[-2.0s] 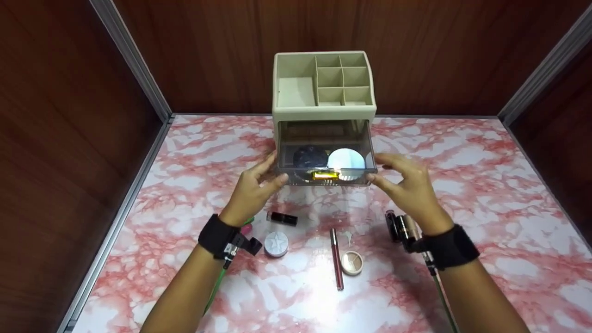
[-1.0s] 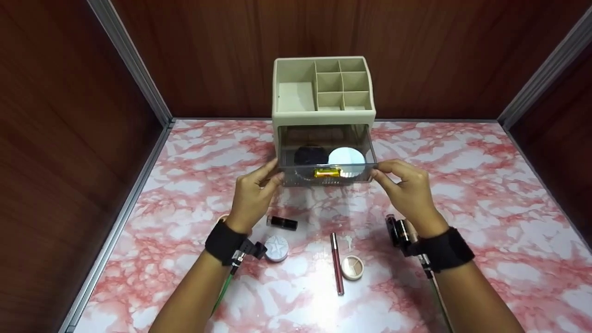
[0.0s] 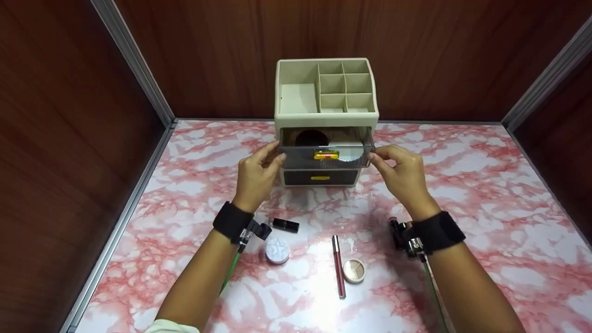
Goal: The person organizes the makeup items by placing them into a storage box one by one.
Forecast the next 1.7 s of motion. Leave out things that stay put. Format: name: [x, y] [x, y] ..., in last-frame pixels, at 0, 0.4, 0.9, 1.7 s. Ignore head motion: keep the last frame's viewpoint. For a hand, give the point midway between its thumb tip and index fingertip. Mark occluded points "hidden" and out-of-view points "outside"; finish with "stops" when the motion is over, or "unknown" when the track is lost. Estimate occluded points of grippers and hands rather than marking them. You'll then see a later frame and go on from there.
left hand: [286, 146] [284, 140] [284, 133] [286, 128]
right hand: [374, 153] [374, 145] [372, 134] [371, 131]

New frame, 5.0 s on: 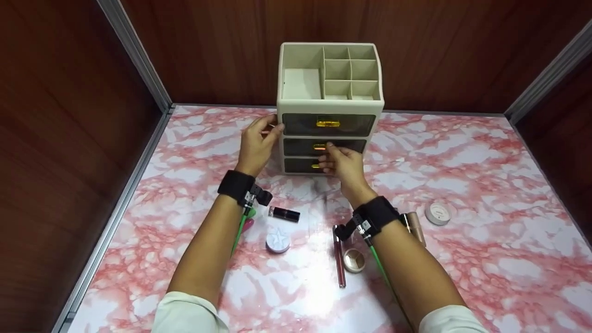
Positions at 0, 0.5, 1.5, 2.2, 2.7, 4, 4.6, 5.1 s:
clear drawer with gold handle: [322, 148] [322, 147] [325, 158] [325, 166] [325, 171] stops
left hand: [286, 119] [286, 120] [287, 119] [286, 119] [286, 120] [287, 120] [282, 139] [276, 146]
right hand: [331, 146] [329, 145] [331, 163] [332, 181] [332, 190] [332, 194] [349, 207] [324, 219]

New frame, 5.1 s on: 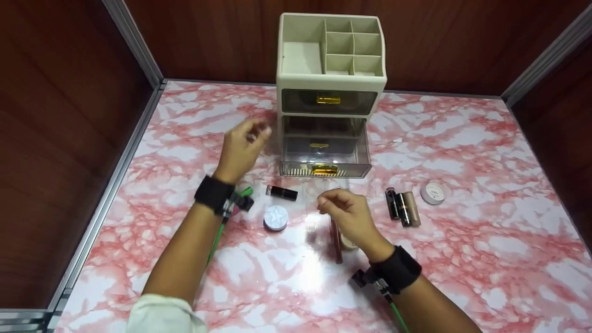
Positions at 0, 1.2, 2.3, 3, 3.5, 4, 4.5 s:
round jar with pale blue lid: [276, 217] [274, 216] [287, 200] [297, 153] [296, 141] [295, 138] [297, 143]
left hand: [275, 122] [285, 97] stops
right hand: [323, 196] [279, 218] [289, 199] [300, 152] [300, 138] [297, 135] [298, 143]

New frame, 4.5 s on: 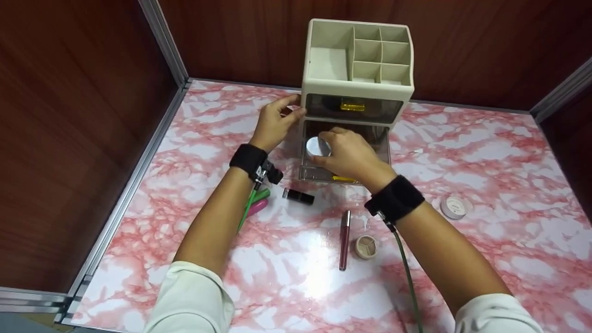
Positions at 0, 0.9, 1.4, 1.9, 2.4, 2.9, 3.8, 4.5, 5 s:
round jar with pale blue lid: [318, 148] [315, 156] [315, 157] [314, 161] stops
right hand: [320, 149] [318, 153] [317, 157] [318, 158] [317, 155] [325, 155] [349, 177] [363, 206] [368, 221]

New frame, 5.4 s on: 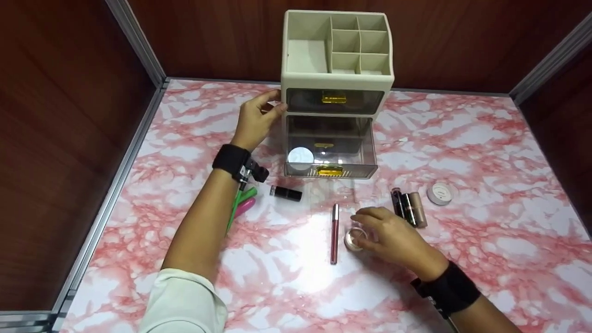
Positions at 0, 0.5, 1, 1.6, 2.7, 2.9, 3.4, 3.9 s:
clear jar of beige powder: [355, 240] [355, 239] [358, 230] [363, 207] [357, 174] [351, 164] [336, 147] [328, 146]
right hand: [357, 226] [357, 236] [359, 226] [363, 207] [357, 174] [350, 165] [334, 146] [326, 144]

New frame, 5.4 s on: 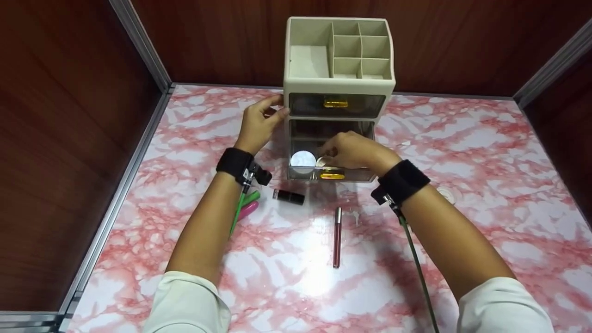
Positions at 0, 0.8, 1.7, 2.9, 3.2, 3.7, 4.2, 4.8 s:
round jar of pale pink powder: [445, 194] [445, 194] [445, 194] [445, 194] [445, 194] [443, 196] [443, 199] [434, 185]
right hand: [325, 156] [330, 155] [349, 158] [440, 178] [447, 181] [444, 188] [442, 191] [434, 178]

